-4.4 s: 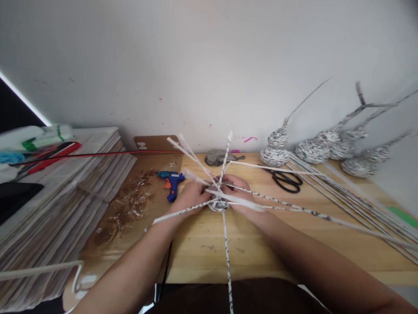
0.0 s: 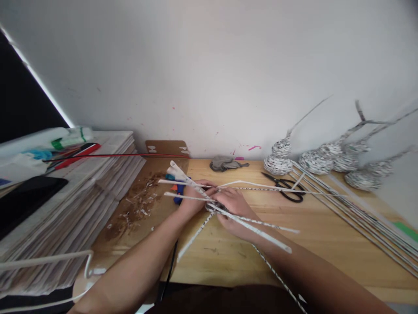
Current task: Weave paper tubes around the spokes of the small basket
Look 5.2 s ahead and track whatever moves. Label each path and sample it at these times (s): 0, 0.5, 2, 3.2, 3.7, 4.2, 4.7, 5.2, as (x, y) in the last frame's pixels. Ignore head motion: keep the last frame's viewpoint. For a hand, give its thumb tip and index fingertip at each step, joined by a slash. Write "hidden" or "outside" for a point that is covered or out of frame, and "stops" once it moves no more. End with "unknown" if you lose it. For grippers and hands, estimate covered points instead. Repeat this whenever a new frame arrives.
small woven paper basket with long spokes: (214, 204) (223, 203) (225, 202) (219, 194) (221, 194) (220, 197) (223, 197) (224, 197)
right hand: (216, 207)/(209, 204) (225, 189)/(227, 192) (251, 170)/(255, 163) (246, 183)/(235, 174) (234, 176)/(236, 182) (241, 172)/(245, 184) (239, 206)/(238, 202) (224, 196)/(228, 186)

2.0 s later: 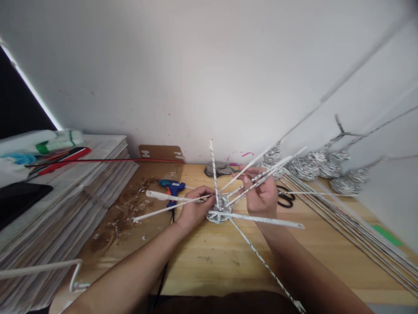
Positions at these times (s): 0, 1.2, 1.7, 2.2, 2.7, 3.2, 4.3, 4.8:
small woven paper basket with long spokes: (219, 208) (212, 200) (214, 200) (214, 203) (217, 203) (217, 203) (223, 210) (218, 217)
left hand: (215, 195)/(216, 196) (207, 191)/(211, 188) (208, 190)/(212, 188) (207, 194)/(214, 191) (210, 194)/(215, 192) (211, 193)/(217, 191) (217, 212)/(221, 191) (220, 210)/(216, 205)
right hand: (243, 177)/(247, 170) (239, 189)/(228, 180) (227, 182)/(230, 188) (234, 179)/(238, 190) (232, 212)/(231, 208) (218, 202)/(221, 192) (226, 195)/(222, 199) (221, 202)/(217, 205)

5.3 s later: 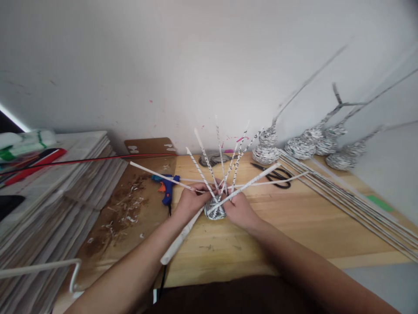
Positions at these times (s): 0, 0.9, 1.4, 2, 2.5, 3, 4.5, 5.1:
left hand: (220, 193)/(217, 192) (209, 197)/(218, 195) (214, 194)/(218, 193) (220, 194)/(219, 194) (218, 189)/(218, 189) (220, 192)/(221, 189) (213, 191)/(212, 190) (215, 194)/(213, 194)
right hand: (217, 192)/(209, 183) (216, 193)/(212, 186) (218, 191)/(215, 191) (217, 192)/(218, 194) (218, 189)/(219, 190) (215, 192)/(214, 193) (214, 196)/(211, 197) (209, 206)/(213, 192)

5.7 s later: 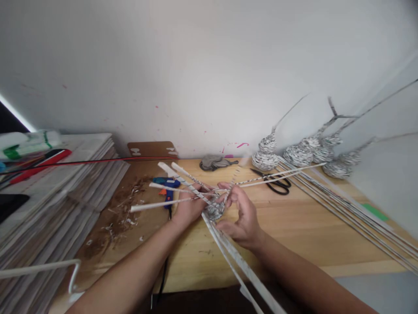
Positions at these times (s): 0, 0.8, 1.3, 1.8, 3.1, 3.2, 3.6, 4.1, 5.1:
right hand: (218, 226)/(222, 186) (224, 190)/(227, 191) (241, 180)/(242, 178) (218, 196)/(216, 192) (218, 193)/(216, 193) (217, 193)/(216, 193) (219, 191)/(219, 192) (220, 190)/(221, 193) (221, 191)/(222, 194)

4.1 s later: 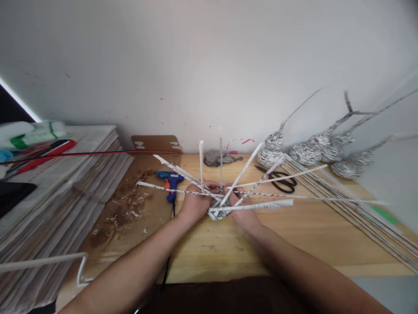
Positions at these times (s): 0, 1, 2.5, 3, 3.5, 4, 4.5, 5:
left hand: (216, 191)/(222, 189) (212, 195)/(219, 182) (217, 188)/(216, 189) (222, 198)/(218, 198) (220, 188)/(219, 189) (219, 190)/(219, 191) (218, 192)/(220, 194) (213, 186)/(214, 185)
right hand: (224, 186)/(225, 189) (225, 187)/(226, 190) (218, 197)/(222, 192) (218, 200)/(217, 197) (233, 179)/(235, 177) (232, 181)/(238, 182) (239, 180)/(240, 179) (220, 195)/(216, 186)

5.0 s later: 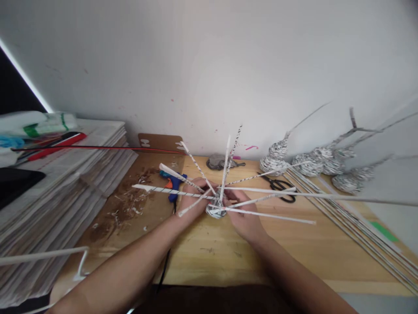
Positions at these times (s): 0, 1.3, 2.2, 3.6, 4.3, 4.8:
left hand: (215, 189)/(217, 188) (218, 194)/(221, 192) (216, 194)/(219, 193) (219, 192)/(217, 196) (223, 196)/(222, 196) (213, 188)/(215, 188)
right hand: (223, 198)/(219, 189) (223, 195)/(226, 194) stops

